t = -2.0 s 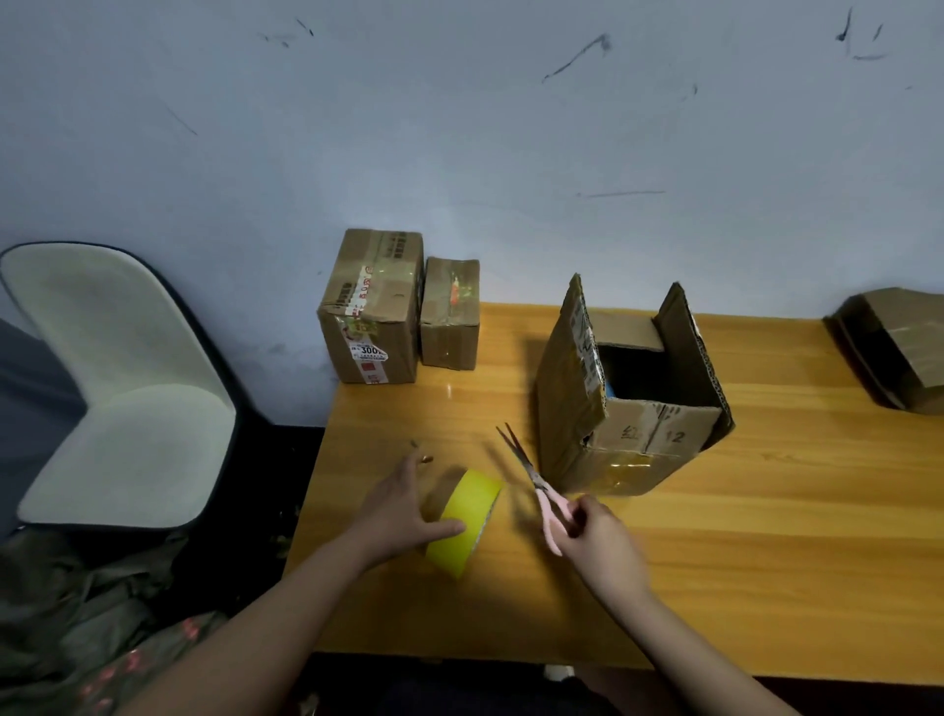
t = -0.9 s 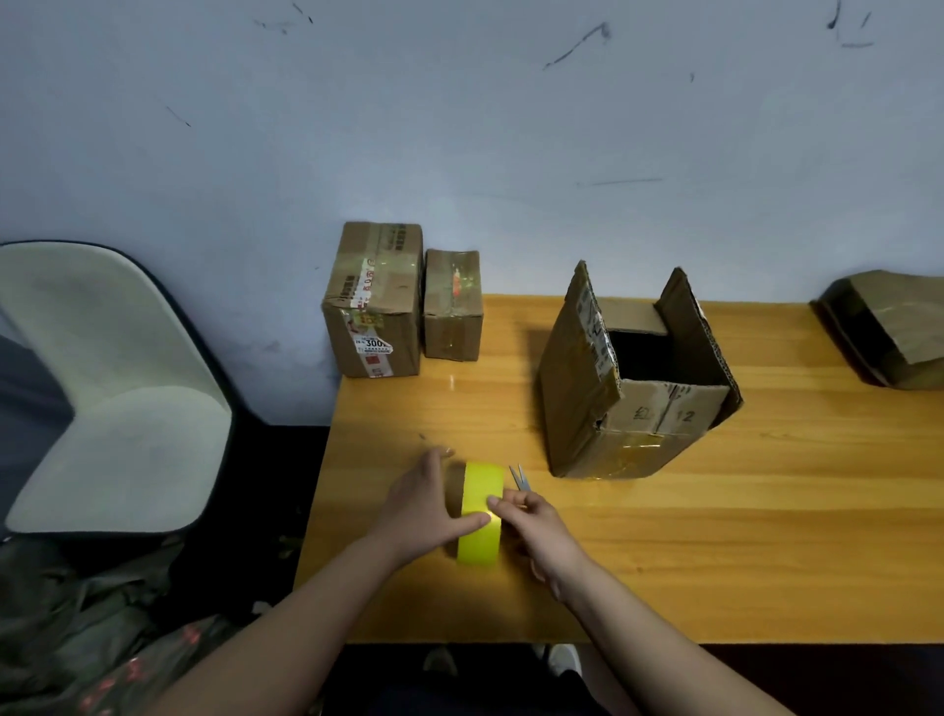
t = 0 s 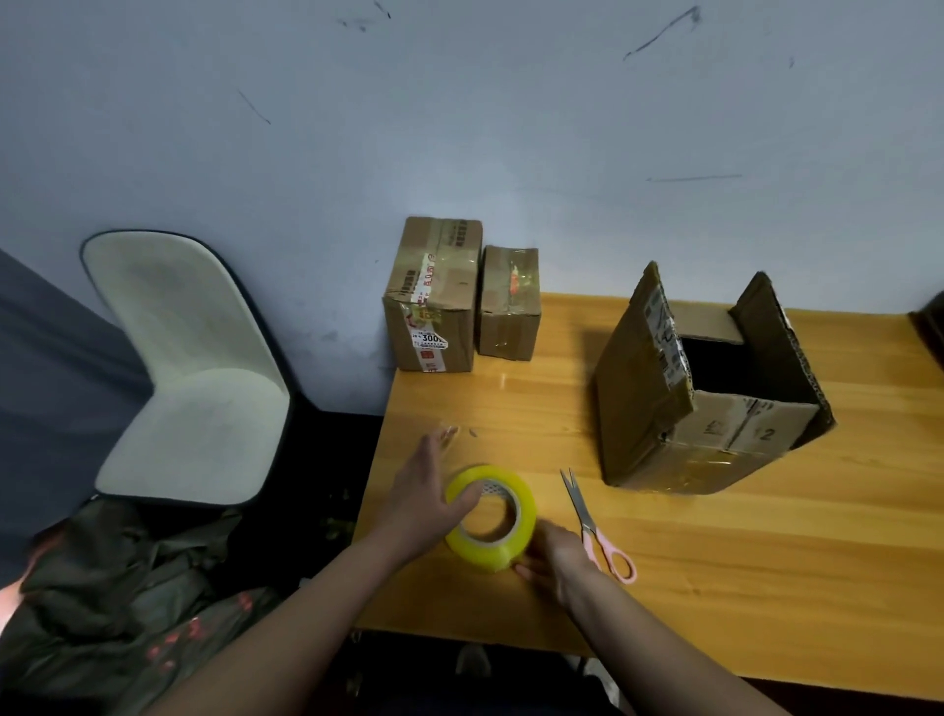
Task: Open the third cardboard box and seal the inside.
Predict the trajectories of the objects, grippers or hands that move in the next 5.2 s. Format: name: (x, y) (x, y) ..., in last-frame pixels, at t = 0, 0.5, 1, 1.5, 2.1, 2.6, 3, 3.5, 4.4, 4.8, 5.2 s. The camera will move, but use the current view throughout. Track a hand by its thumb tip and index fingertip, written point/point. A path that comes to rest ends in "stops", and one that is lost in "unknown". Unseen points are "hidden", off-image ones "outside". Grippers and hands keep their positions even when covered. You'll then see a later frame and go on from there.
yellow tape roll: (490, 517) (501, 521) (593, 563) stops
cardboard box with white shipping label: (704, 390) (704, 390) (704, 390) (704, 390) (701, 403) (698, 402) (691, 402) (684, 398) (674, 398) stops
clear tape piece: (456, 434) (499, 431) (711, 401) (805, 391) (809, 386) (804, 377) (870, 322) (839, 356) (776, 381) stops
left hand: (483, 481)/(450, 421) (536, 474)/(513, 419) (669, 336)/(693, 386) (818, 330)/(830, 368) (792, 431)/(776, 381) (797, 429)/(769, 369) (729, 384)/(753, 355) (758, 406)/(752, 357) (753, 398)/(751, 393) (758, 387)/(742, 381) (758, 391)/(748, 389)
right hand: (534, 521)/(518, 530) (521, 538)/(539, 506) (754, 402)/(735, 403) (806, 359)/(826, 361) (828, 344)/(841, 348) (792, 404)/(825, 342) (833, 367)/(860, 305) (826, 390)/(850, 344) (783, 423)/(808, 369) (797, 413)/(828, 364) (796, 415)/(822, 365)

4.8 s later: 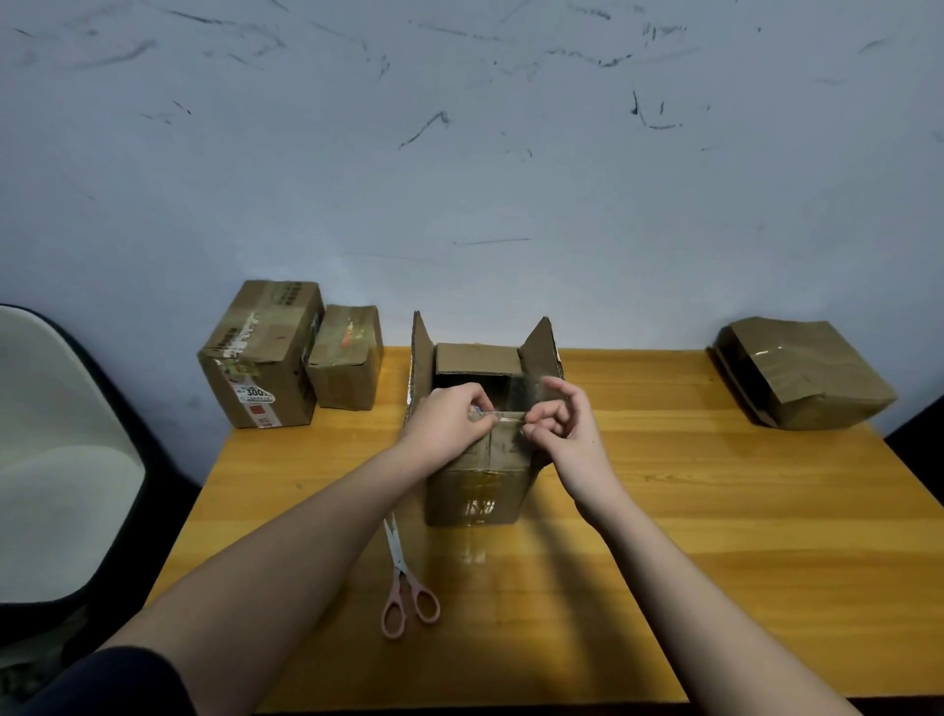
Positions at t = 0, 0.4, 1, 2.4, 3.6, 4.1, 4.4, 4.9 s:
clear tape piece: (513, 402) (512, 400) (502, 409) (492, 412) (491, 413) (491, 410) stops
left hand: (498, 409)/(491, 405) (498, 413)/(491, 411) (477, 403)/(497, 405) (479, 436)/(494, 412) (476, 438)/(495, 401) (477, 438)/(496, 398) (484, 432)/(499, 397) (488, 420)/(492, 398)
right hand: (527, 429)/(539, 383) (525, 430)/(535, 384) (513, 442)/(514, 395) (502, 448)/(504, 400) (489, 446)/(506, 397) (495, 440)/(515, 399) (493, 431)/(515, 391) (497, 413)/(511, 393)

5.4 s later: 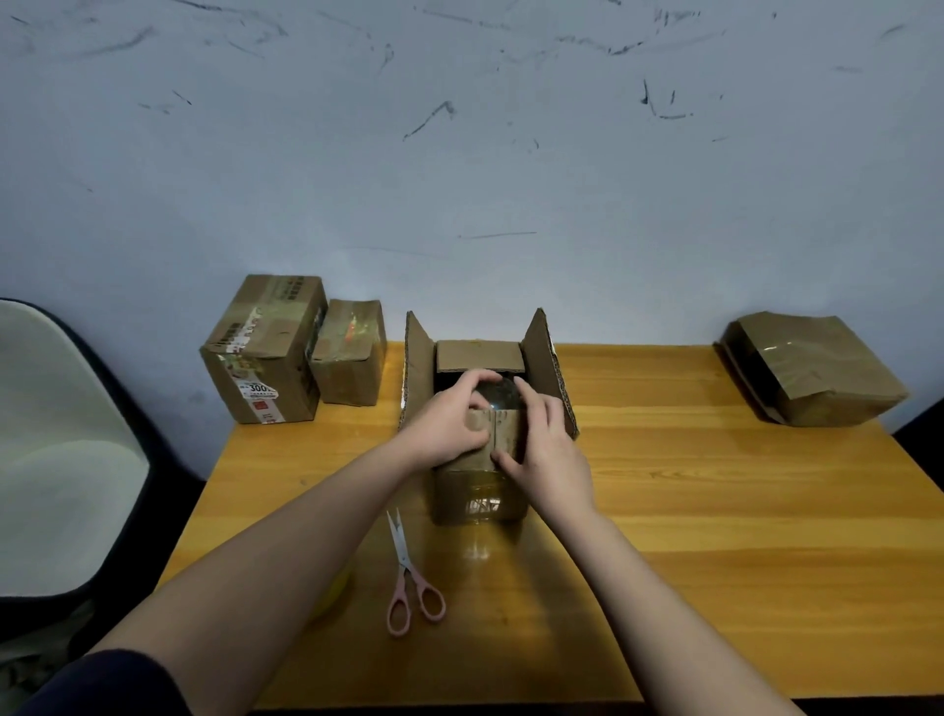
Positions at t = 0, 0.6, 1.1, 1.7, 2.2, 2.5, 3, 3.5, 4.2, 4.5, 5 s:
clear tape piece: (500, 403) (503, 413) (503, 415) (498, 408) (500, 407) (497, 410) (493, 421) hidden hidden hidden hidden
left hand: (489, 432)/(501, 376) (496, 452)/(502, 348) (485, 457)/(500, 354) (494, 417)/(480, 382) (499, 424)/(497, 396) (502, 422)/(499, 400) (499, 425)/(496, 411) (490, 437)/(485, 431) (498, 448)/(480, 438) (479, 444)/(468, 432) (479, 439)/(479, 429)
right hand: (493, 449)/(517, 378) (500, 467)/(519, 373) (515, 457)/(524, 374) (515, 393)/(530, 390) (521, 388)/(526, 396) (520, 392)/(528, 392) (502, 422)/(501, 400) (496, 421)/(501, 414) (493, 462)/(509, 449) (489, 443)/(507, 436) (485, 406)/(499, 421)

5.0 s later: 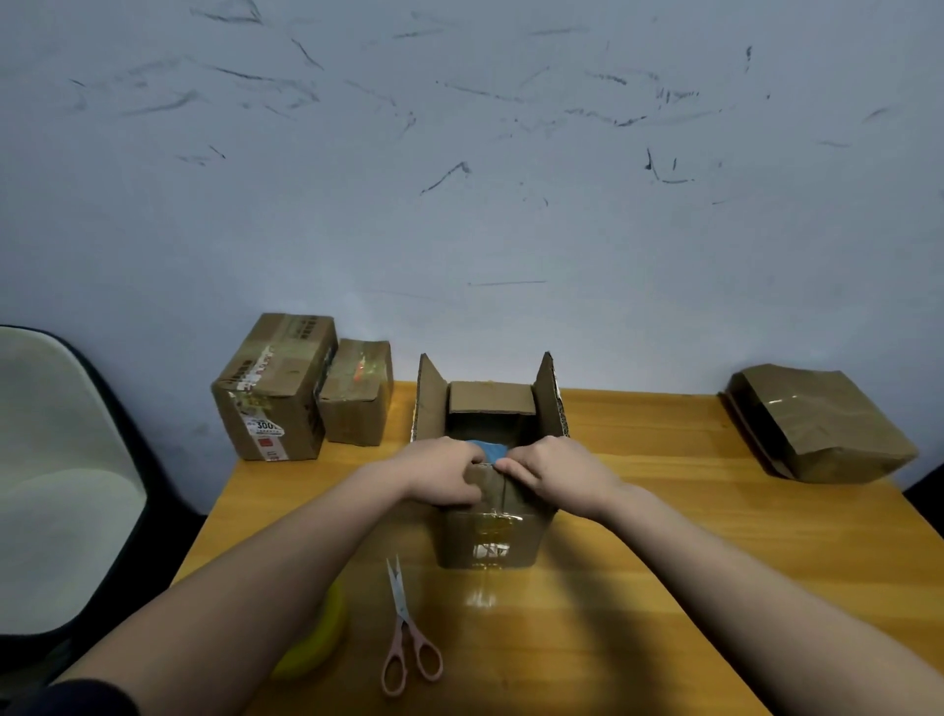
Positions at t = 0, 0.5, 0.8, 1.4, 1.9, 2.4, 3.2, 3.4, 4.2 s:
left hand: (485, 488)/(485, 478) (488, 487)/(484, 459) (491, 491)/(487, 456) (496, 493)/(491, 429) (487, 523)/(484, 458) (481, 478)/(426, 412) (488, 491)/(488, 452) (493, 450)/(479, 419) (487, 477)/(475, 433)
right hand: (492, 456)/(505, 470) (503, 504)/(517, 468) (521, 522)/(512, 453) (509, 500)/(511, 440) (502, 514)/(508, 455) (539, 465)/(586, 410) (517, 476)/(515, 445) (514, 446)/(521, 418) (502, 471)/(509, 433)

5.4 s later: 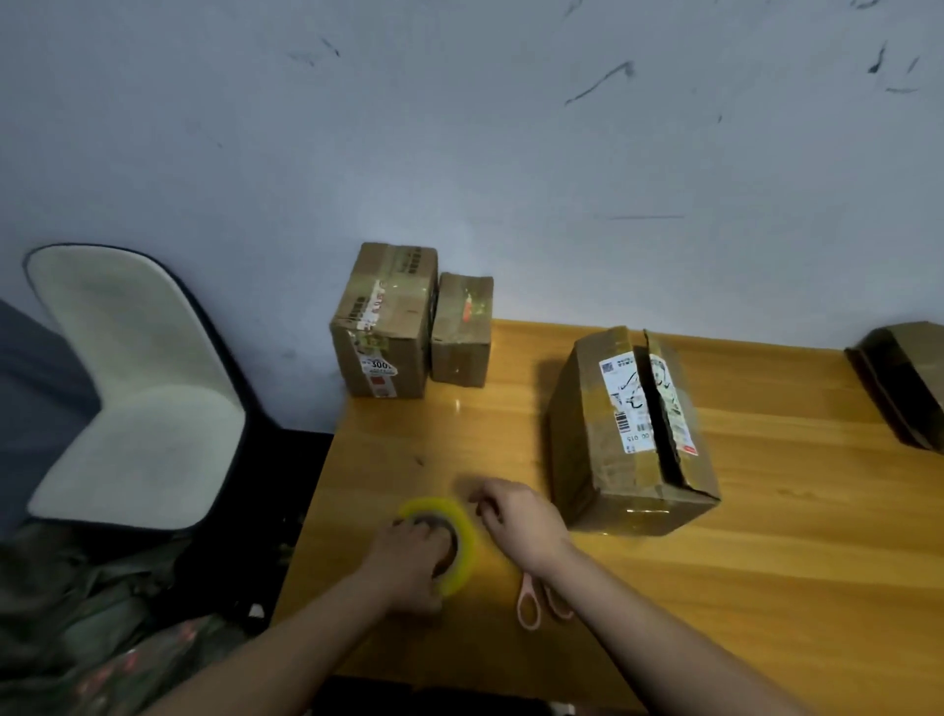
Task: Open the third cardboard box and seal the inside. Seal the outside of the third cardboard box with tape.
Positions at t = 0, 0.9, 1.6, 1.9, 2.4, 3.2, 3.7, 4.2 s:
yellow tape roll: (435, 546) (530, 430) (541, 412) (556, 416) (562, 394) (592, 397) (626, 403) (658, 402)
left hand: (443, 587)/(439, 542) (537, 485)/(529, 431) (559, 466)/(542, 414) (565, 453)/(559, 399) (530, 368)/(566, 404) (564, 367)/(581, 354) (587, 366)/(594, 351) (665, 461)/(650, 373)
right hand: (482, 496)/(470, 488) (538, 433)/(568, 347) (563, 403)/(571, 370) (567, 395)/(530, 371) (535, 428)/(602, 316) (580, 415)/(636, 314) (614, 424)/(675, 319) (639, 407)/(635, 369)

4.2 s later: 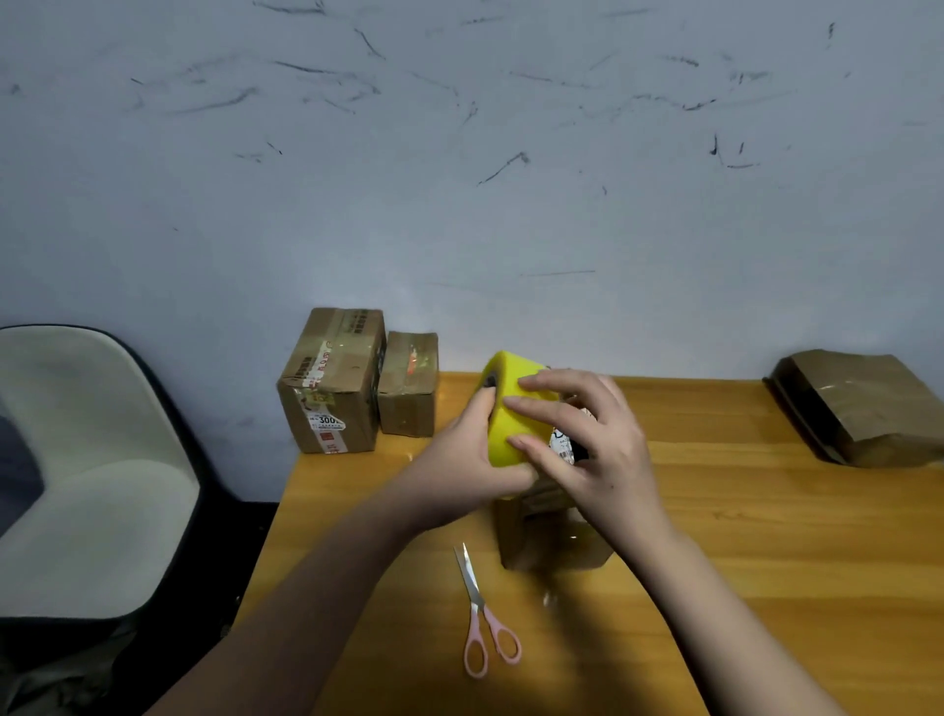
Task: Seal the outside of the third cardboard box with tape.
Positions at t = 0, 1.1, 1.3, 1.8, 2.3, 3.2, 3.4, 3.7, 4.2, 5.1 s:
yellow tape roll: (515, 413) (469, 412) (461, 410) (488, 415) (487, 415) (494, 444) (502, 440) (490, 421) (489, 417) (467, 429)
left hand: (539, 468)/(534, 397) (522, 460)/(500, 414) (514, 459)/(496, 407) (525, 466)/(502, 425) (534, 465)/(507, 424) (523, 452)/(500, 436) (520, 442)/(510, 425) (511, 405)/(500, 401) (519, 393)/(497, 400) (493, 403)/(491, 396)
right hand: (515, 424)/(513, 393) (503, 410)/(510, 402) (506, 405)/(511, 404) (503, 415)/(518, 378) (506, 399)/(512, 401) (530, 393)/(531, 395) (547, 380)/(548, 385) (533, 382)/(534, 385) (525, 376)/(521, 320) (504, 350)/(509, 357)

